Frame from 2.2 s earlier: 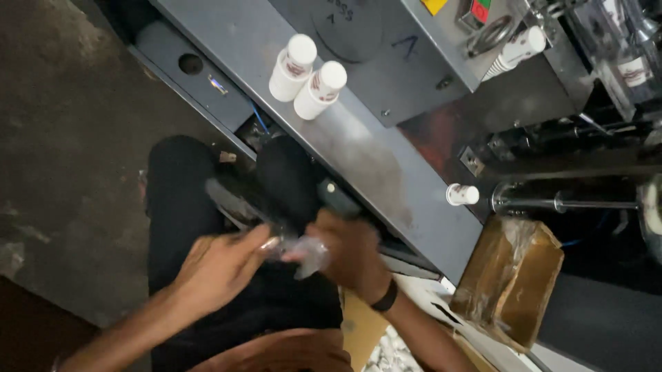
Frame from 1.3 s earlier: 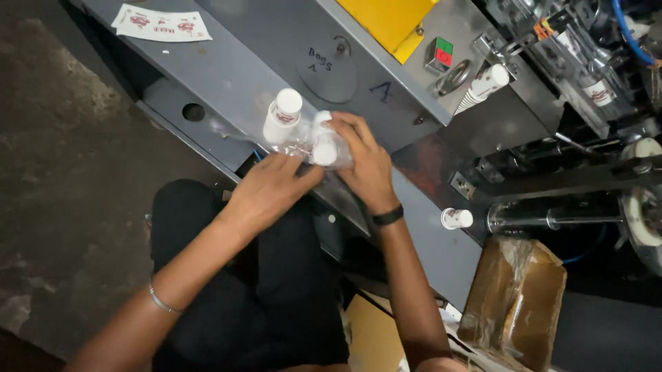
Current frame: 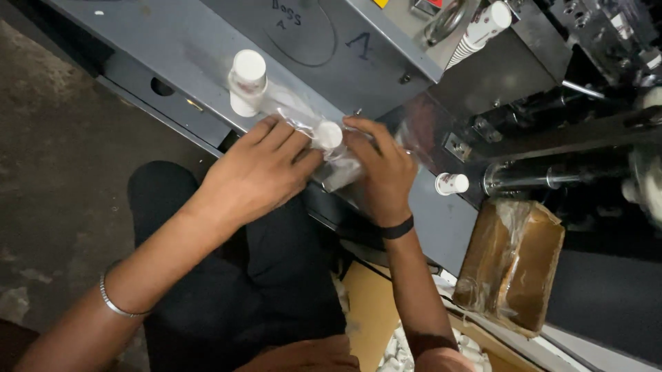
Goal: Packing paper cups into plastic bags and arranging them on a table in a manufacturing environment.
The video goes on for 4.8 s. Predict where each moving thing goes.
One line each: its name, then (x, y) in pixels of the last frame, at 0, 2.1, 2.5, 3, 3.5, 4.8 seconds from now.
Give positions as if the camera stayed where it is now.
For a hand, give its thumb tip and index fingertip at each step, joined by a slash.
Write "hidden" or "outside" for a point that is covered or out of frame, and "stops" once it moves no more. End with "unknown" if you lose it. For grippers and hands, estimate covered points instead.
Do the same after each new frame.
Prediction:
bunch of clear plastic bags: (341, 173) hidden (469, 275) (444, 233) (438, 263) (507, 207)
long stack of paper cups: hidden hidden (499, 231) (438, 180) (445, 189) (488, 169)
left hand: (301, 172)/(312, 152) (497, 250)/(488, 224) (625, 203)/(623, 180) (458, 148)/(447, 109) (410, 186)/(421, 155) (448, 191)/(452, 158)

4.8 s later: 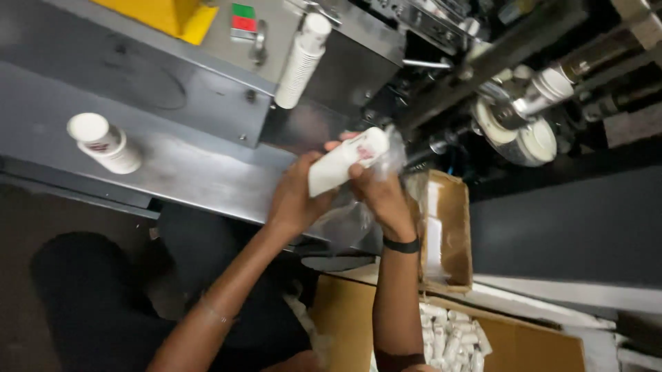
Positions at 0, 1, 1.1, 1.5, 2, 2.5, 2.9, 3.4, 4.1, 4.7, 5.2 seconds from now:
bunch of clear plastic bags: (367, 191) (184, 195) (167, 190) (155, 206) (142, 203) (160, 222) (202, 203) (223, 225) (251, 200) (270, 208) (262, 311)
long stack of paper cups: (346, 162) (211, 115) (194, 113) (172, 117) (176, 120) (184, 149) (224, 136) (222, 177) hidden hidden hidden
left hand: (331, 193)/(319, 162) (179, 198)/(131, 174) (170, 193)/(119, 181) (150, 195)/(96, 183) (147, 200)/(96, 187) (183, 203)/(132, 194) (196, 203)/(147, 189) (226, 209)/(180, 192) (246, 219)/(206, 203) (243, 242)/(196, 220) (256, 315)/(242, 322)
right hand: (360, 157)/(359, 132) (143, 157)/(176, 104) (128, 159)/(153, 104) (130, 189)/(120, 146) (111, 194)/(110, 152) (129, 186)/(159, 141) (182, 191)/(178, 148) (195, 206)/(199, 169) (216, 216)/(225, 185) (255, 216)/(273, 182) (244, 336)/(247, 299)

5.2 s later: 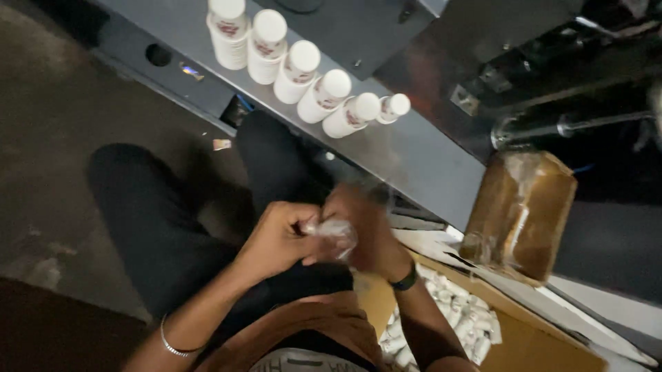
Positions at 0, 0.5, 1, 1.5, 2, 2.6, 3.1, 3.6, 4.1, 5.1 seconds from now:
bunch of clear plastic bags: (336, 238) (323, 272) (321, 239) (351, 194) (369, 249) (353, 244) (377, 223) (325, 248) (328, 107) (320, 232)
short stack of paper cups: (324, 96) (324, 96) (324, 96) (324, 96) (324, 96) (324, 96) (324, 96) (324, 96) (316, 97) (275, 238)
short stack of paper cups: (351, 115) (351, 115) (351, 115) (338, 150) (314, 246) hidden hidden hidden hidden hidden
clear plastic bag: hidden (279, 185) (310, 177) (366, 124) (328, 213) hidden hidden hidden hidden hidden
clear plastic bag: hidden hidden hidden hidden hidden hidden (230, 190) (250, 175) (273, 45) (273, 224)
left hand: (329, 239)/(315, 241) (294, 256)/(281, 260) (305, 221)/(308, 208) (297, 201)/(321, 172) (319, 246)/(332, 222) (316, 235)/(337, 226) (204, 202)/(203, 204) (266, 227)/(264, 225) (291, 143)/(309, 116) (278, 229)/(282, 199)
right hand: (312, 255)/(324, 220) (342, 240)/(333, 210) (328, 233)/(315, 222) (356, 195)/(350, 174) (326, 236)/(332, 212) (341, 274)/(349, 203) (368, 238)/(367, 225) (312, 252)/(303, 242) (335, 115)/(331, 79) (295, 213)/(299, 199)

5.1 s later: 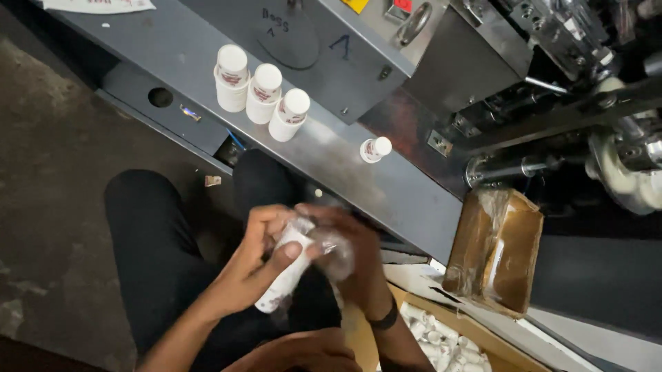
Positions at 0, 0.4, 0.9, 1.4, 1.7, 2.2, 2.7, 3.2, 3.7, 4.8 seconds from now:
bunch of clear plastic bags: (335, 253) (389, 264) (337, 278) (331, 283) (296, 262) (307, 175) (292, 246) (402, 255) (357, 279) (287, 254)
short stack of paper cups: (289, 115) (289, 115) (289, 115) (289, 115) (289, 115) (288, 148) (263, 229) (269, 260) hidden hidden
clear plastic bag: hidden hidden (305, 276) (286, 244) (244, 248) (304, 120) (262, 226) (281, 268) hidden hidden
left hand: (296, 253)/(298, 226) (345, 283)/(346, 282) (294, 263)/(287, 268) (281, 264)/(272, 267) (266, 253)/(260, 259) (259, 186)/(273, 164) (251, 236)/(267, 221) (281, 259)/(285, 249) (340, 277)/(343, 273) (233, 240)/(231, 233)
right hand: (312, 237)/(316, 224) (368, 292)/(385, 220) (326, 290)/(335, 265) (297, 283)/(303, 278) (290, 260)/(297, 249) (295, 173)/(300, 154) (252, 241)/(244, 229) (370, 255)/(383, 221) (346, 303)/(348, 243) (277, 241)/(274, 239)

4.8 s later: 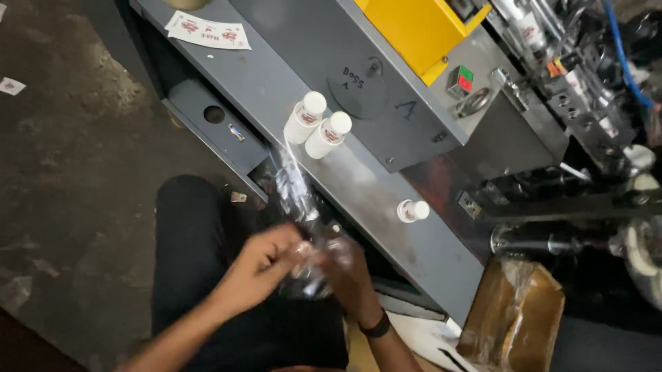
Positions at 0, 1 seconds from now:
bunch of clear plastic bags: (323, 269) (315, 252)
left hand: (287, 244)/(287, 238) (312, 219)/(322, 202)
right hand: (318, 255)/(312, 253) (297, 223)/(300, 214)

